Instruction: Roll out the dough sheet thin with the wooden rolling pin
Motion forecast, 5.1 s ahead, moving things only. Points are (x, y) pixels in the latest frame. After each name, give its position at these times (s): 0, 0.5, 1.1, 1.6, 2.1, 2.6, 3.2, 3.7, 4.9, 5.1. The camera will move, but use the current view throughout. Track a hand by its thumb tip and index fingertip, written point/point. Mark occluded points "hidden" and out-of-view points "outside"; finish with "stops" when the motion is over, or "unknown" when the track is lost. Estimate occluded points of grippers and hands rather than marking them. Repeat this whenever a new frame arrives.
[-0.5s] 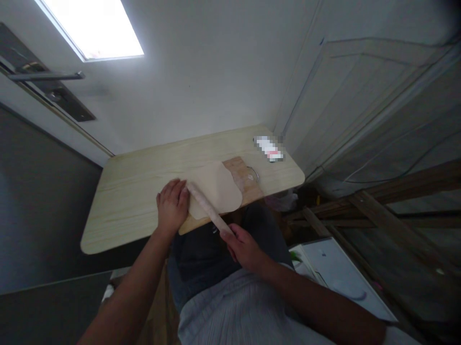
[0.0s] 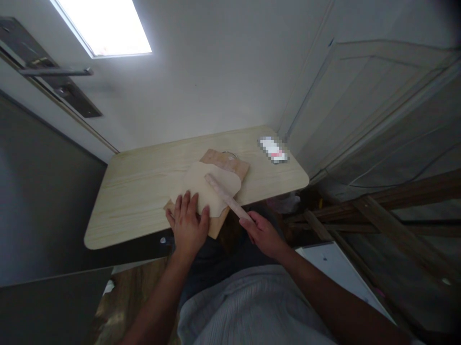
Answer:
wooden rolling pin: (230, 200) (230, 198) (236, 198) (243, 194) (247, 190) (253, 188) (255, 185) (241, 188) (251, 182) (253, 181)
wooden cutting board with metal handle: (208, 193) (217, 193) stops
left hand: (206, 208)/(200, 194) (196, 204)/(197, 191) (203, 183)/(202, 176) (230, 171)/(227, 162) (242, 164)/(239, 156) (251, 158)/(249, 152) (255, 151)/(252, 151) (225, 152)/(224, 153) (243, 147)/(238, 147) (245, 144)/(241, 144)
right hand: (241, 220)/(243, 227) (243, 216)/(243, 220) (250, 217)/(250, 220) (259, 213)/(264, 205) (262, 207)/(264, 202) (264, 203)/(267, 198) (268, 197)/(266, 195) (256, 203)/(256, 196) (265, 192)/(263, 188) (267, 188)/(263, 186)

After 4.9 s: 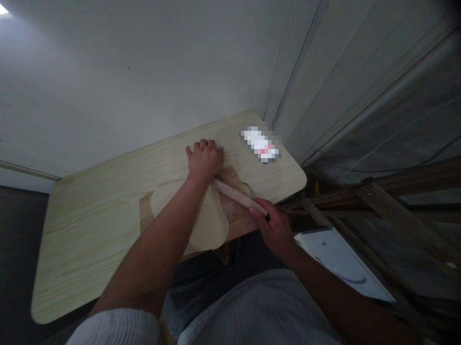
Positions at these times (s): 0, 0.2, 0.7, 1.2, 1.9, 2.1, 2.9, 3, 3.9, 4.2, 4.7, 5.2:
wooden rolling pin: (236, 196) (238, 194) (231, 202) (223, 216) (203, 237) (206, 236) (211, 236) (210, 236) (194, 255) (184, 262) (196, 252) (222, 245)
left hand: (221, 149)/(216, 148) (223, 145)/(219, 144) (219, 157)/(216, 152) (207, 174)/(206, 161) (169, 212)/(167, 193) (175, 193)/(171, 175) (197, 176)/(194, 167) (196, 179)/(194, 169) (173, 200)/(178, 186) (156, 215)/(161, 196) (186, 195)/(187, 178) (221, 175)/(215, 162)
right hand: (253, 211)/(251, 202) (256, 206)/(251, 199) (249, 224)/(247, 207) (246, 241)/(243, 228) (219, 274)/(219, 252) (223, 267)/(220, 246) (228, 260)/(231, 258) (225, 264)/(228, 268) (205, 290)/(214, 294) (192, 305)/(203, 301) (206, 284)/(211, 286) (230, 258)/(231, 269)

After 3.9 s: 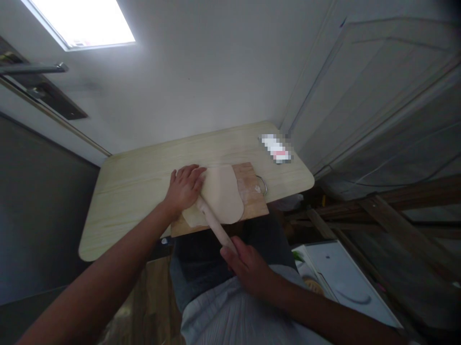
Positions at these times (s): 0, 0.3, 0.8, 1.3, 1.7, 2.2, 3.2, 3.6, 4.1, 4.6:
wooden rolling pin: (214, 224) (205, 228) (216, 222) (237, 221) (225, 223) (208, 232) (206, 233) (212, 231) (199, 236) (204, 235)
left hand: (202, 178)/(205, 170) (188, 187)/(191, 176) (212, 176)/(213, 164) (243, 165)/(238, 155) (225, 174)/(226, 164) (192, 189)/(195, 175) (208, 175)/(204, 166) (207, 174)/(202, 166) (197, 182)/(194, 171) (203, 178)/(198, 168)
right hand: (222, 249)/(227, 258) (210, 261)/(217, 263) (223, 245)/(224, 252) (244, 229)/(243, 243) (223, 246)/(227, 251) (205, 248)/(210, 253) (207, 238)/(204, 253) (214, 234)/(213, 252) (198, 255)/(206, 260) (207, 247)/(211, 256)

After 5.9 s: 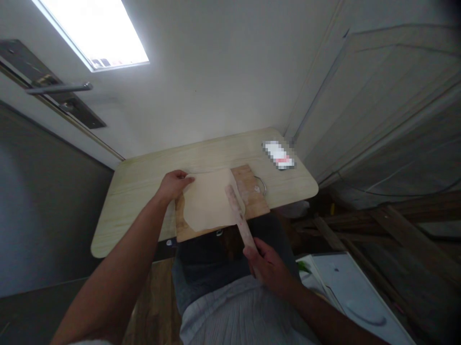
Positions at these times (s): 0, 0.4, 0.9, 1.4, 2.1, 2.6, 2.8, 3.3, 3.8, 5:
wooden rolling pin: (243, 228) (253, 219) (262, 221) (265, 221) (275, 216) (277, 211) (273, 208) (259, 198) (254, 203) (254, 206)
left hand: (194, 179)/(190, 181) (193, 178)/(189, 179) (204, 183)/(200, 184) (193, 180)/(192, 174) (244, 209)/(247, 199) (243, 219)/(253, 209) (241, 229)/(252, 219) (220, 229)/(234, 212) (199, 225)/(210, 211) (240, 187)/(238, 172)
right hand: (246, 247)/(247, 257) (253, 235)/(253, 244) (261, 234)/(258, 242) (262, 232)/(260, 241) (274, 228)/(269, 235) (273, 221)/(272, 230) (270, 222)/(272, 232) (264, 216)/(267, 219) stops

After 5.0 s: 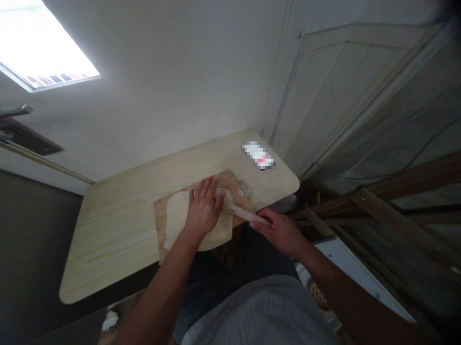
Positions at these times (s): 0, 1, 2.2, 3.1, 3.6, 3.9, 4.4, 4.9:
wooden rolling pin: (240, 212) (246, 202) (253, 189) (224, 215) (227, 215) (229, 209) (230, 212) (236, 204)
pale dough sheet: (198, 219) (198, 219) (198, 219) (188, 207) (188, 203) stops
left hand: (223, 195)/(219, 180) (226, 191)/(222, 179) (249, 221)/(242, 206) (216, 253)/(228, 242) (200, 196)/(196, 182) (208, 185)/(206, 174) (211, 182)/(211, 175) (219, 169)/(218, 164)
right hand: (252, 223)/(256, 223) (266, 200)/(271, 201) (280, 188)/(282, 195) (249, 216)/(247, 214) (250, 217)/(249, 217) (254, 209)/(254, 215) (248, 223)/(247, 218) (253, 210)/(252, 213)

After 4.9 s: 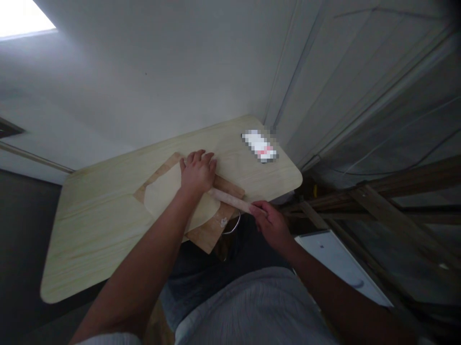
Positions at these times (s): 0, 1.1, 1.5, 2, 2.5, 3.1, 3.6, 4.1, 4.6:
wooden rolling pin: (233, 200) (225, 209) (230, 207) (219, 224) (215, 235) (215, 234) (230, 231) (225, 232) (228, 223)
left hand: (215, 161)/(214, 155) (212, 159)/(213, 160) (218, 156)/(216, 158) (204, 155)/(206, 154) (215, 183)/(216, 170) (210, 185)/(213, 173) (232, 179)/(235, 168) (218, 184)/(221, 173) (212, 181)/(213, 176)
right hand: (252, 207)/(250, 210) (242, 228)/(239, 221) (246, 222)/(242, 220) (229, 239)/(225, 243) (217, 257)/(215, 262) (208, 265)/(214, 264) (227, 253)/(231, 256) (221, 259)/(225, 258) (235, 244)/(237, 245)

